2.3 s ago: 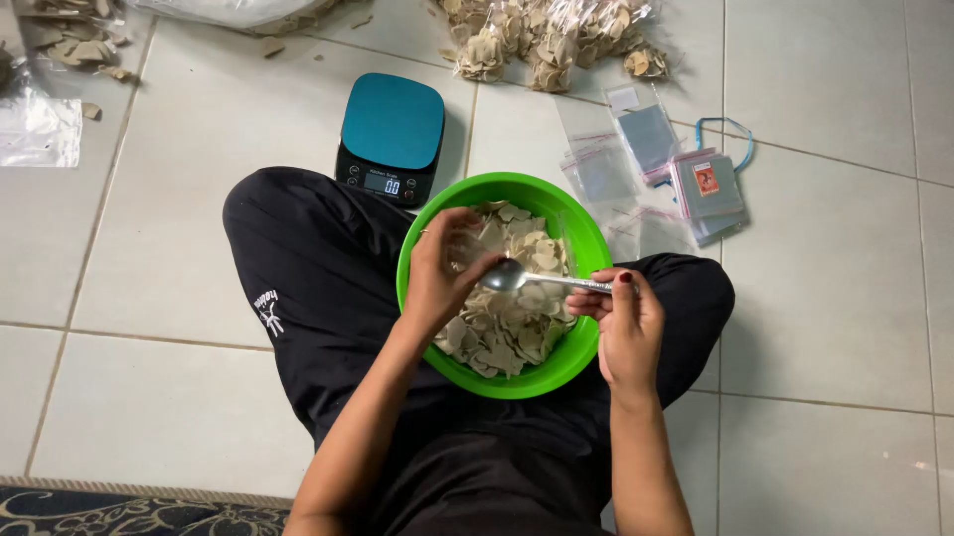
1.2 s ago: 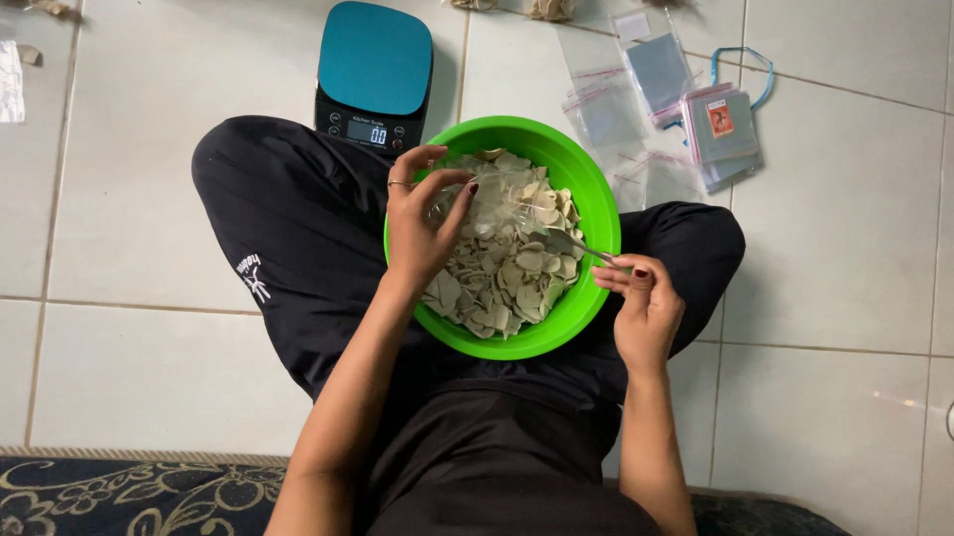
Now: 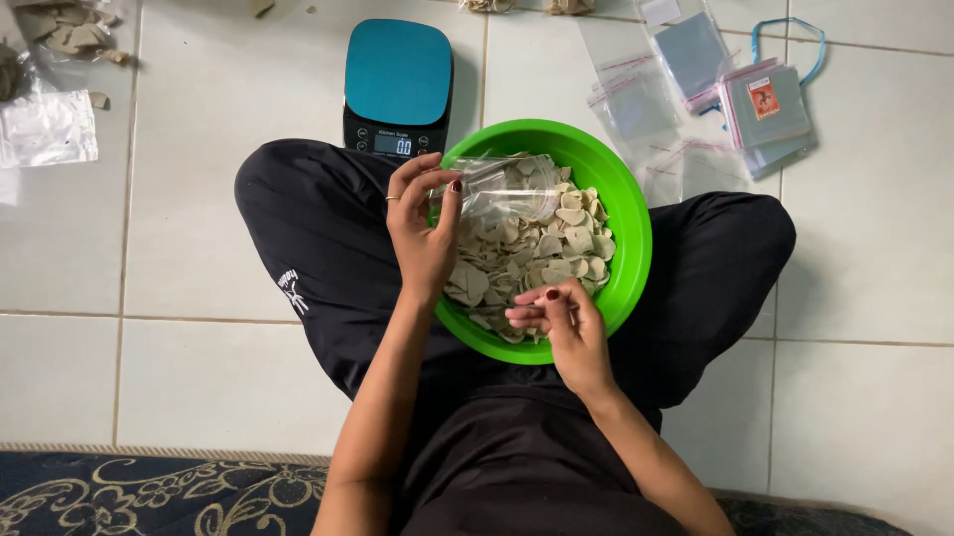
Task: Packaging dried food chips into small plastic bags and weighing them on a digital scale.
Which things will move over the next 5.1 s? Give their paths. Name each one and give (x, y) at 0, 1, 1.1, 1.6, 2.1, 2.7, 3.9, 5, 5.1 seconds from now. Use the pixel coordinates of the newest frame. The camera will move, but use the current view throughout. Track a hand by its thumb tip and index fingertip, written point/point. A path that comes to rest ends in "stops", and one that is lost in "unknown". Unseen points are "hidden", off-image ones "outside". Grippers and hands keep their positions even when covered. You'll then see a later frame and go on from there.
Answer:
metal spoon: (531, 305) (593, 242) (579, 249) (542, 265) (666, 261) (600, 210) (543, 234) (669, 259) (670, 250)
small clear plastic bag: (498, 191) (502, 203) (502, 204) (503, 209) (497, 212) (492, 207) (504, 201) stops
left hand: (452, 180)/(456, 172) (465, 190)/(461, 189) (468, 190)/(463, 189) (471, 194)/(467, 192) (469, 193)/(464, 192) (460, 196)/(461, 195) (456, 193)/(452, 195) (466, 199)/(464, 200) (472, 203)/(468, 202)
right hand: (556, 290)/(539, 303) (645, 256)/(618, 258) (642, 256)/(616, 260) (608, 254)/(587, 263) (762, 266)/(728, 270) (708, 289)/(663, 267) (591, 220)/(573, 241) (771, 261)/(736, 279) (771, 252)/(737, 271)

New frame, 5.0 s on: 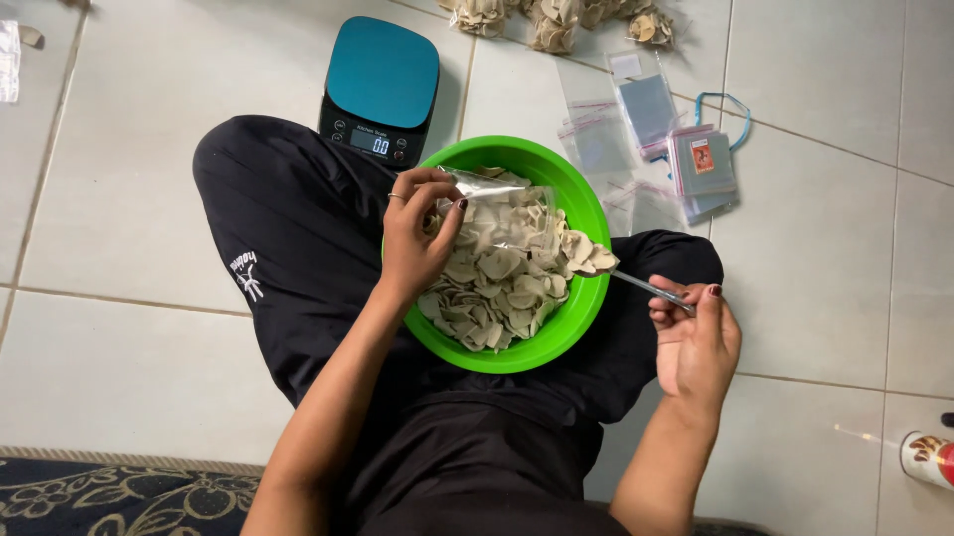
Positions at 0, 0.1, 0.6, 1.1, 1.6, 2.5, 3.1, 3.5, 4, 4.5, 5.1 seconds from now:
metal spoon: (632, 280) (634, 271) (635, 235) (585, 285) (580, 281) (549, 301) (616, 283) (586, 237) (648, 230) (558, 265) (540, 284)
right hand: (717, 289)/(688, 302) (719, 281)/(690, 294) (730, 302)/(690, 293) (652, 290)/(621, 297) (639, 292)/(610, 302) (604, 287)/(577, 302) (705, 283)/(668, 291) (667, 245)/(629, 251) (731, 304)/(691, 280) (622, 284)/(593, 294) (583, 277)/(561, 295)

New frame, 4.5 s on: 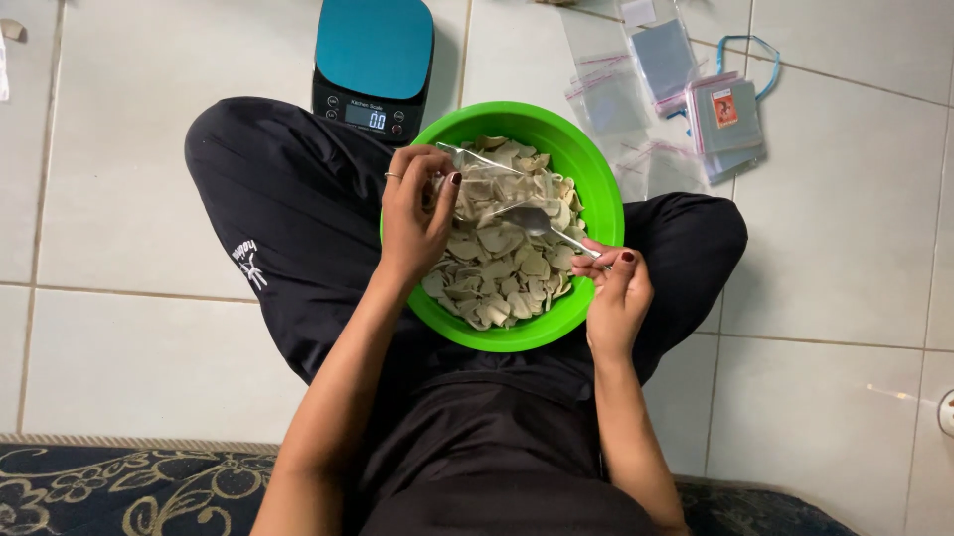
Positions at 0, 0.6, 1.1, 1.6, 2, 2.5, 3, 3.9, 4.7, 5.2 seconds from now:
metal spoon: (563, 237) (545, 258) (539, 257) (617, 261) (614, 213) (624, 211) (624, 216) (638, 226) (553, 237) (648, 253)
small clear plastic bag: (492, 188) (495, 186) (493, 188) (494, 187) (487, 204) (488, 208) (493, 212) (507, 229) (500, 220) (481, 206)
left hand: (456, 173)/(451, 176) (455, 173)/(451, 178) (458, 175)/(452, 176) (456, 176)/(451, 178) (463, 182)/(460, 183) (462, 183)/(466, 185) (462, 184)/(463, 187) (479, 191)/(473, 163) (479, 200)/(472, 154) (442, 185)/(467, 174)
right hand: (632, 255)/(601, 266) (589, 250)/(567, 269) (600, 245)/(574, 262) (706, 258)/(673, 274) (712, 212)/(672, 228) (722, 213)/(681, 229) (723, 221)/(681, 236) (751, 237)/(704, 253) (607, 270)/(578, 267) (793, 286)/(726, 270)

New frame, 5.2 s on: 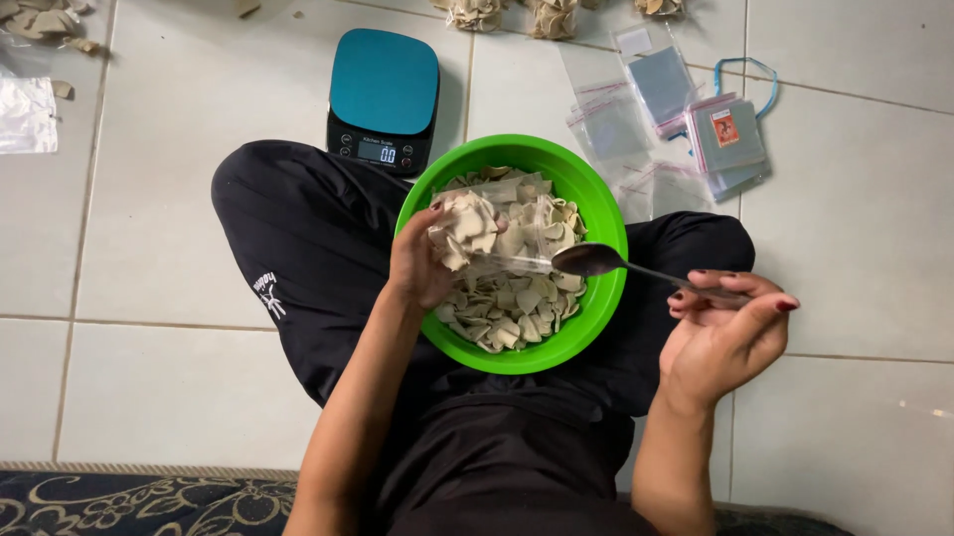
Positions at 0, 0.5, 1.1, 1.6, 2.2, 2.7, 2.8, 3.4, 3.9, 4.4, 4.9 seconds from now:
metal spoon: (647, 272) (556, 240) (530, 263) (593, 237) (533, 271) (560, 268) (580, 270) (670, 245) (556, 239) (612, 245) (656, 241)
small clear plastic bag: (484, 232) (472, 218) (460, 208) (462, 206) (461, 210) (466, 208) (469, 207) (489, 230) (491, 235) (489, 226) (489, 223)
left hand: (446, 213)/(471, 202) (425, 200)/(443, 176) (417, 198)/(432, 178) (415, 198)/(432, 182) (417, 200)/(432, 187) (419, 201)/(434, 184) (422, 203)/(435, 184) (450, 219)/(449, 199) (454, 214)/(462, 183) (448, 219)/(452, 184) (451, 215)/(448, 181)
right hand: (790, 301)/(724, 287) (608, 259)/(579, 255) (586, 254)/(564, 278) (645, 256)/(621, 255) (588, 250)/(568, 263) (637, 255)/(612, 263) (664, 256)/(637, 265) (785, 242)/(741, 256) (634, 273)/(606, 281) (722, 300)/(681, 293) (751, 277)/(712, 271)

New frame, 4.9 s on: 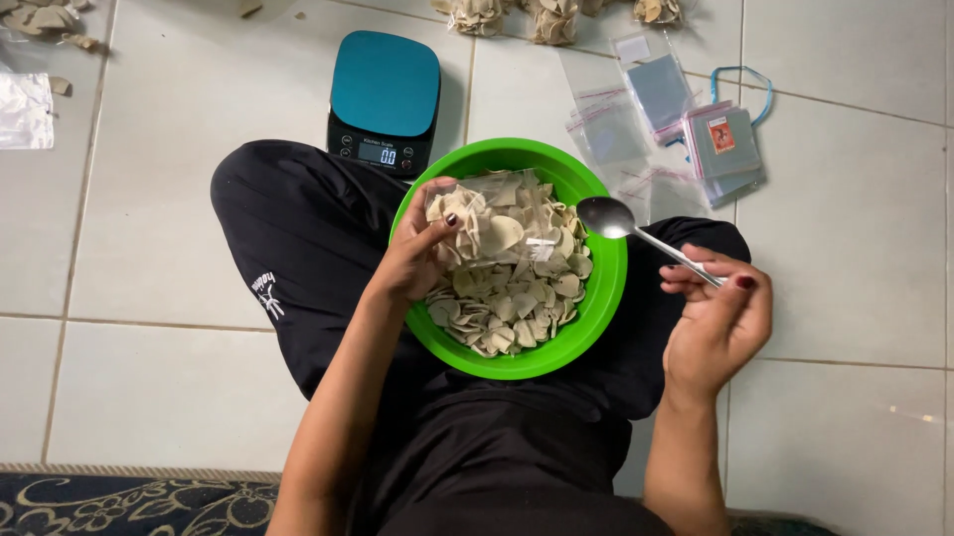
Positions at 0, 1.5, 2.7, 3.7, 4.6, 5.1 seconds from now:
metal spoon: (656, 243) (569, 292) (509, 302) (619, 244) (585, 241) (527, 253)
small clear plastic bag: (489, 223) (488, 218) (490, 219) (490, 222) (448, 207) (444, 206)
left hand: (451, 214)/(449, 181) (452, 215)/(450, 179) (455, 215)/(453, 182) (465, 227)/(460, 189) (407, 209)/(431, 165) (406, 207)/(433, 170)
right hand: (749, 278)/(711, 273) (617, 279)/(595, 296) (566, 281)/(546, 294) (714, 253)/(681, 262) (663, 265)/(630, 253) (582, 255)/(557, 262)

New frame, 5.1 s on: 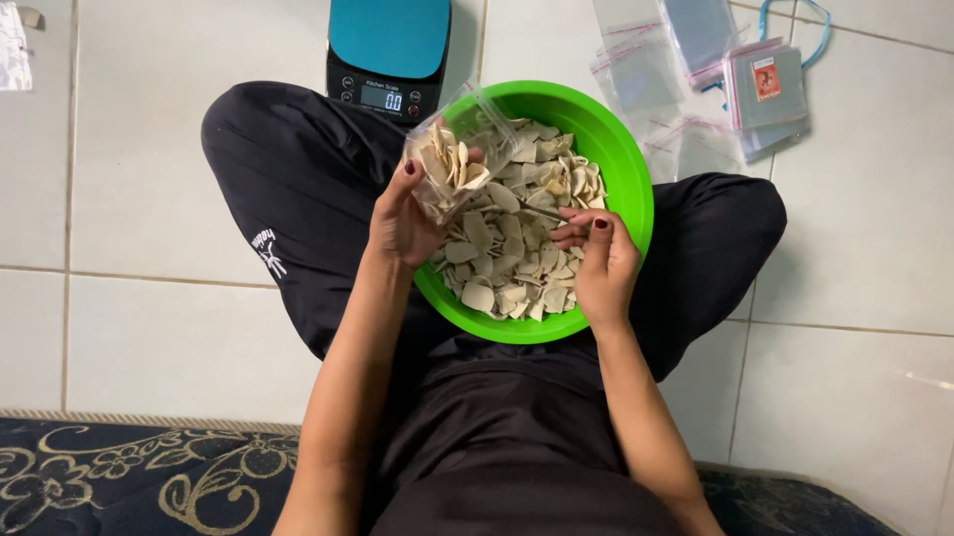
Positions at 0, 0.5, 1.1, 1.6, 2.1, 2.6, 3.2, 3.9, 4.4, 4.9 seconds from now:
metal spoon: (546, 214) (527, 234) (595, 235) (636, 202) (680, 203) (601, 239) (589, 176) (587, 94) (638, 130) (633, 156)
small clear plastic bag: (456, 161) (460, 161) (472, 167) (499, 179) (466, 172) (460, 166) (518, 134) (506, 66) (400, 21) (396, 21)
left hand: (413, 161)/(443, 119) (420, 160)/(442, 119) (438, 165)/(445, 122) (475, 188)/(475, 131) (432, 170)/(449, 125) (424, 166)/(438, 118) (502, 161)/(467, 78) (471, 56)/(467, 46) outside/(364, 3) (363, 7)/(366, 11)
right hand: (606, 218)/(578, 224) (589, 215)/(561, 226) (689, 216)/(656, 230) (765, 226)/(710, 231) (804, 282)/(751, 266) (694, 245)/(656, 252) (560, 169)/(566, 170) (553, 92)/(560, 94) (661, 114)/(662, 123) (664, 145)/(664, 152)

